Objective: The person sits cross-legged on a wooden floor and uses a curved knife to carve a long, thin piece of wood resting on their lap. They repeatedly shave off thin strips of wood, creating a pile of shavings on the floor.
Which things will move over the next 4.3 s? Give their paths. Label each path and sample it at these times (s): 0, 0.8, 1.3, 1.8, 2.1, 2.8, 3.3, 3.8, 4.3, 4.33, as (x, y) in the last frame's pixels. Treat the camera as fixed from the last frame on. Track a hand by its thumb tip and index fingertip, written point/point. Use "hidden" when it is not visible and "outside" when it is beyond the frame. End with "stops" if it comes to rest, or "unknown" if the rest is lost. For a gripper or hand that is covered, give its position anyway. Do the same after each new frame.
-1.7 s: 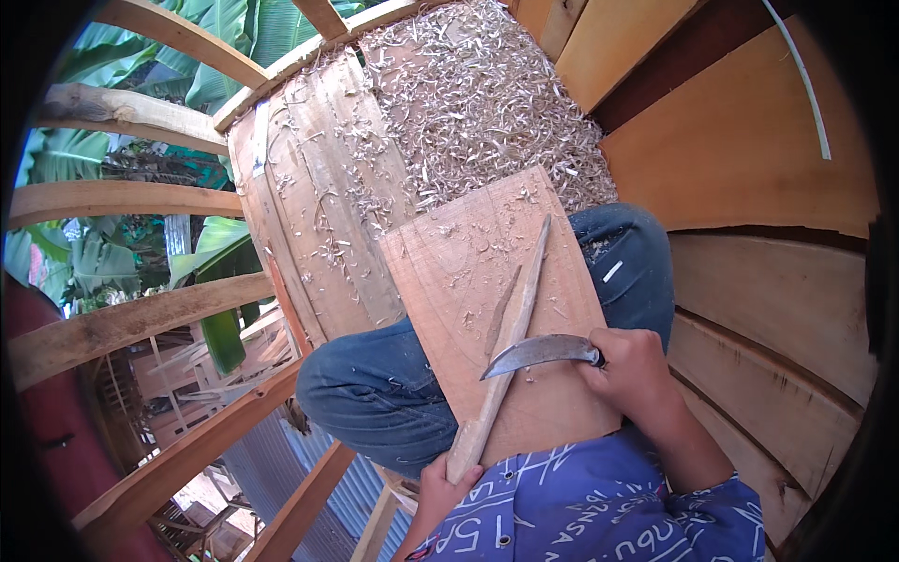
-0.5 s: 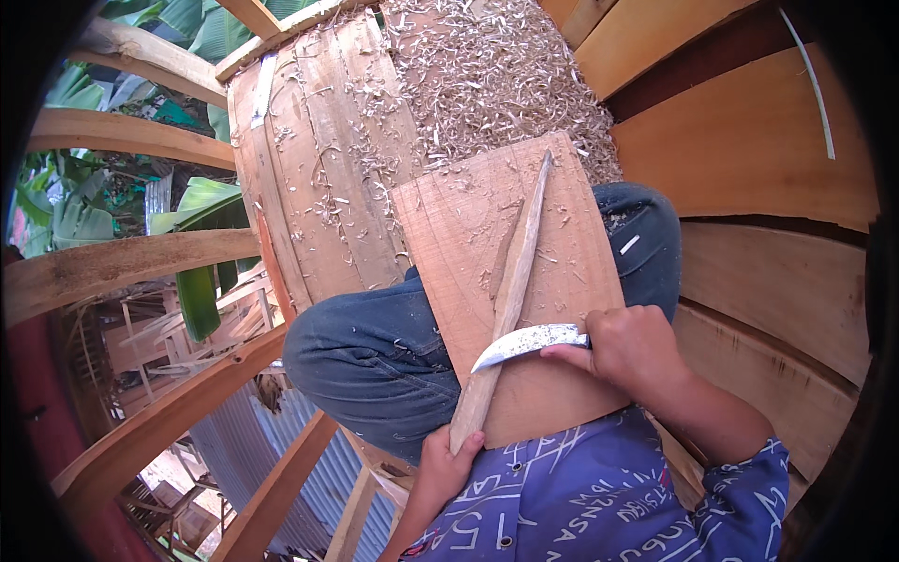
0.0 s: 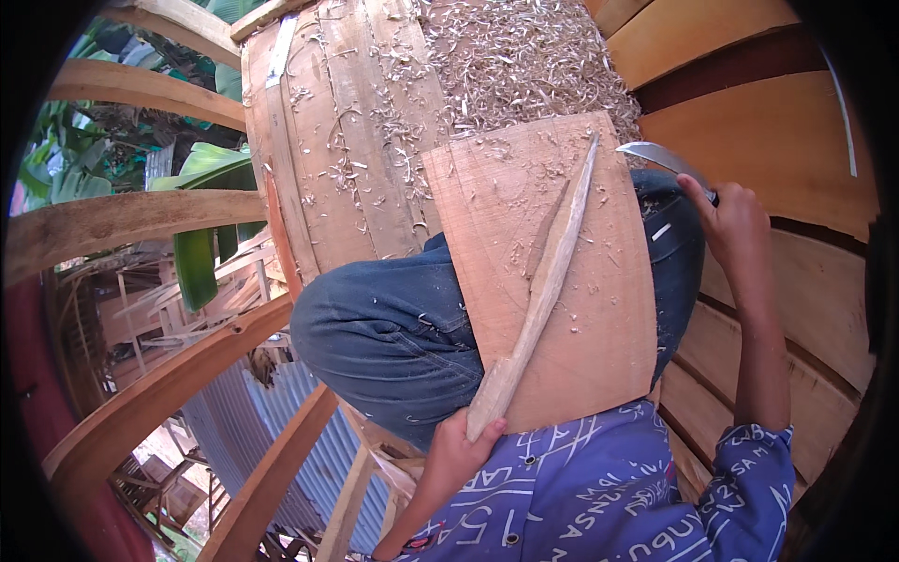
curved knife with wooden handle: (671, 162) (625, 200) (682, 153) (664, 178) (680, 192) (622, 211) (586, 254) (583, 257) (649, 164) (646, 168)
long pointed piece of wood: (541, 298) (549, 300) (546, 300) (532, 258) (521, 233) (521, 250) (552, 269) (548, 270) (542, 264) (541, 265)
left hand: (504, 418)/(488, 421) (507, 426)/(485, 425) (508, 425)/(490, 425) (503, 393)/(470, 382) (492, 389)/(463, 387) (492, 398)/(464, 402) (500, 394)/(471, 396) stops
right hand: (667, 189)/(707, 225) (630, 228)/(681, 253) (681, 173)/(713, 218) (662, 199)/(680, 219) (670, 235)/(670, 247) (636, 260)/(645, 251) (622, 313)/(612, 277) (618, 339)/(601, 297) (649, 281)/(633, 234) (652, 271)/(637, 228)

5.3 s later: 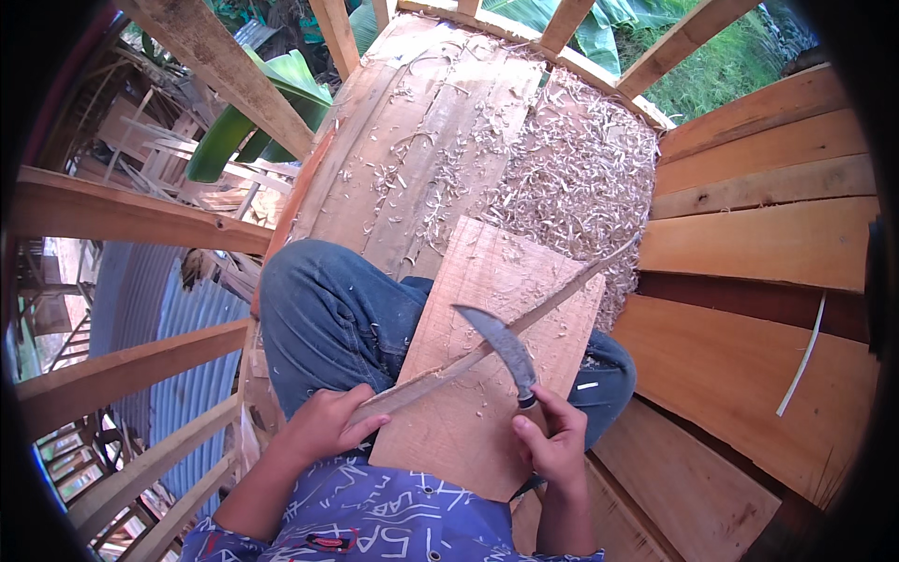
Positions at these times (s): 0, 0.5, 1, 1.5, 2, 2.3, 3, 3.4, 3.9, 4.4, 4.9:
curved knife with wooden handle: (514, 355) (521, 349) (504, 357) (516, 346) (503, 348) (515, 346) (531, 341) (535, 338) (624, 307) (504, 347) (537, 336)
long pointed piece of wood: (482, 351) (490, 349) (477, 351) (488, 348) (481, 351) (485, 346) (492, 340) (493, 339) (493, 341) (483, 350) (497, 338)
right hand: (511, 426)/(518, 390) (517, 414)/(533, 382) (511, 422)/(522, 385) (507, 407)/(527, 377) (503, 420)/(516, 385) (510, 416)/(525, 380) (518, 416)/(531, 383) (526, 414)/(540, 380) (571, 395)/(588, 365) (511, 416)/(518, 387) (536, 406)/(547, 381)

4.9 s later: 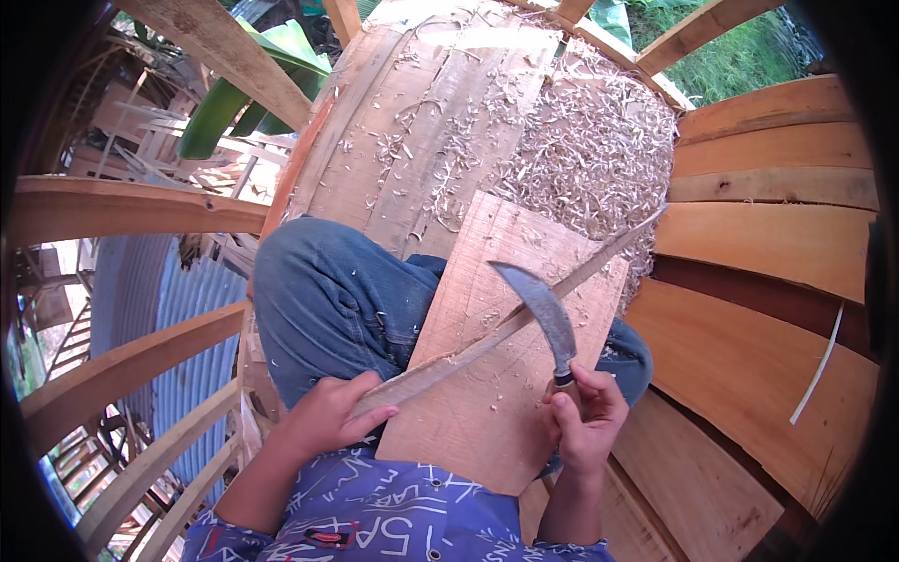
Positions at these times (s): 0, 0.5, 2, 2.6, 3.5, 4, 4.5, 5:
curved knife with wooden handle: (555, 325) (524, 345) (549, 336) (544, 331) (529, 346) (531, 340) (528, 332) (564, 335)
long pointed piece of wood: (511, 325) (496, 340) (503, 330) (504, 333) (496, 340) (498, 339) (503, 336) (506, 338)
right hand: (552, 400)/(564, 373) (553, 404)/(565, 374) (562, 406)/(560, 378) (557, 395)/(558, 372) (539, 409)/(546, 385) (534, 408)/(541, 385) (541, 399)/(552, 381) (547, 405)/(568, 375)

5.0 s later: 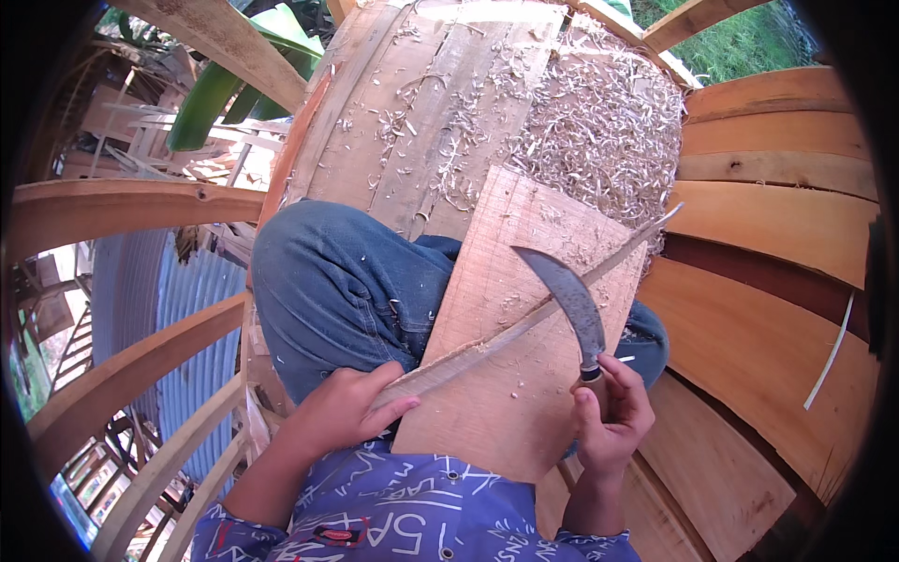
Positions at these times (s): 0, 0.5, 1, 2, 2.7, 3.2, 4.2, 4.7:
curved knife with wooden handle: (584, 318) (637, 295) (467, 362) (539, 357) (540, 340) (522, 348) (510, 355) (520, 342)
long pointed piece of wood: (524, 322) (511, 318) (497, 292) (502, 292) (504, 314) (524, 308) (524, 303) (523, 300)
left hand: (415, 405)/(392, 392) (416, 401)/(396, 384) (402, 390)/(380, 387) (400, 394)/(382, 384) (416, 402)/(395, 393) stops
right hand: (568, 391)/(589, 359) (608, 373)/(636, 347) outside/(414, 460) (530, 421)/(529, 413) (537, 411)/(521, 385) (539, 407)/(525, 383) (545, 397)/(529, 377) (560, 385)/(546, 370)

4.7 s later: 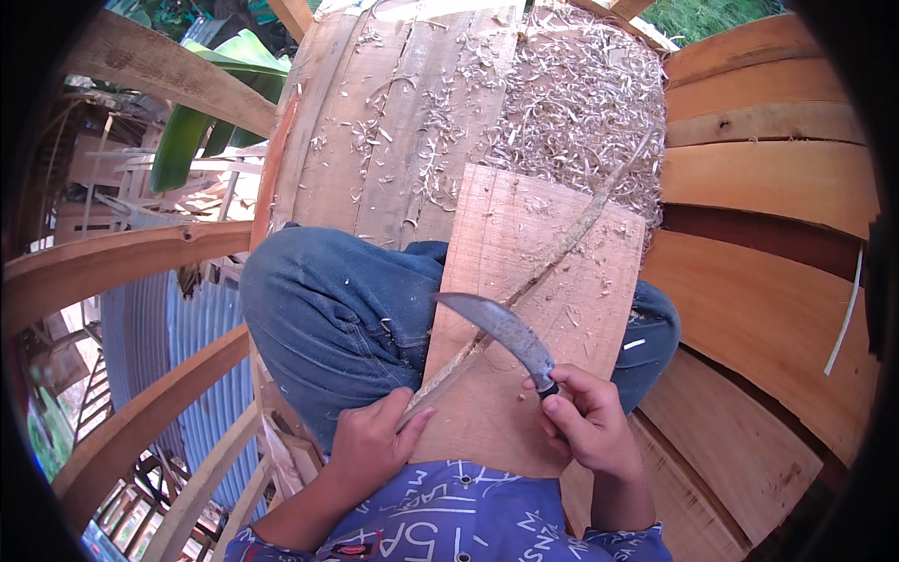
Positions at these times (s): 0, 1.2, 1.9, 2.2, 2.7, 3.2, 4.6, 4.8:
curved knife with wooden handle: (520, 341) (592, 279) (622, 266) (672, 281) (547, 354) (651, 281) (649, 287) (565, 356)
long pointed piece of wood: (520, 295) (515, 296) (520, 303) (499, 318) (501, 333) (508, 347) (522, 353) (524, 348)
left hand: (430, 413)/(410, 404) (428, 413)/(408, 406) (422, 421)/(402, 418) (372, 443)/(357, 423) (377, 463)/(367, 418) (386, 469)/(378, 423) (388, 480)/(381, 426) (387, 478)/(382, 425)
right hand: (567, 381)/(550, 366) (673, 314)/(646, 302) (667, 321)/(639, 309) (666, 349)/(660, 335) (568, 383)/(590, 387) (634, 323)/(654, 349) (638, 323)/(663, 345) (571, 376)/(612, 381)

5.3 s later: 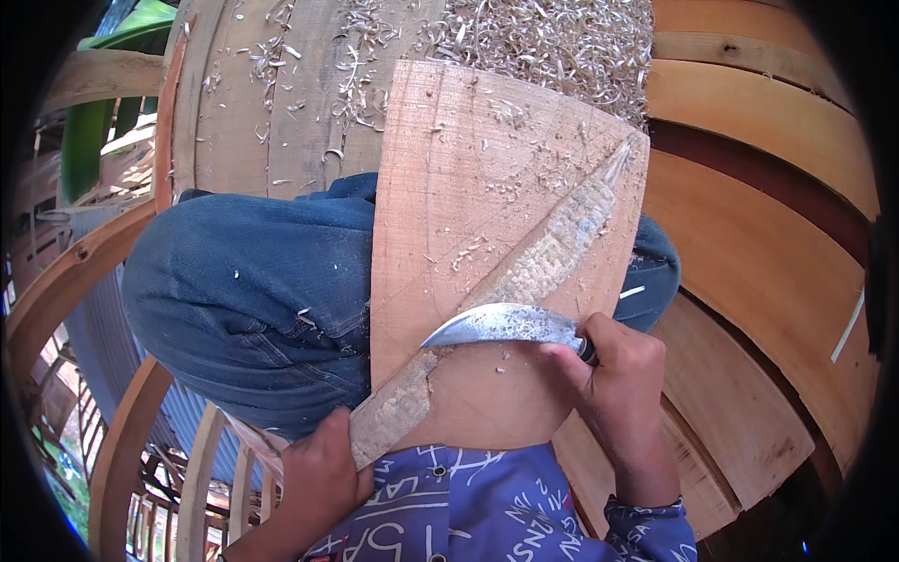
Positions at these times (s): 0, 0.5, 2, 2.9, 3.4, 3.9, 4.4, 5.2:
curved knife with wooden handle: (531, 325) (546, 317) (547, 294) (549, 286) (668, 221) (684, 211) (703, 211) (679, 216)
left hand: (366, 464)/(343, 410) (365, 464)/(344, 410) (395, 448)/(342, 427) (397, 447)/(347, 419) (399, 447)/(354, 418) (401, 451)/(359, 417) (402, 455)/(363, 420) (400, 450)/(371, 428)
right hand: (545, 344)/(593, 349) (583, 321)/(623, 339) (559, 322)/(611, 334) (572, 307)/(619, 324) (660, 260)/(680, 298) (665, 262)/(688, 293) (682, 253)/(701, 287) (670, 259)/(688, 297)

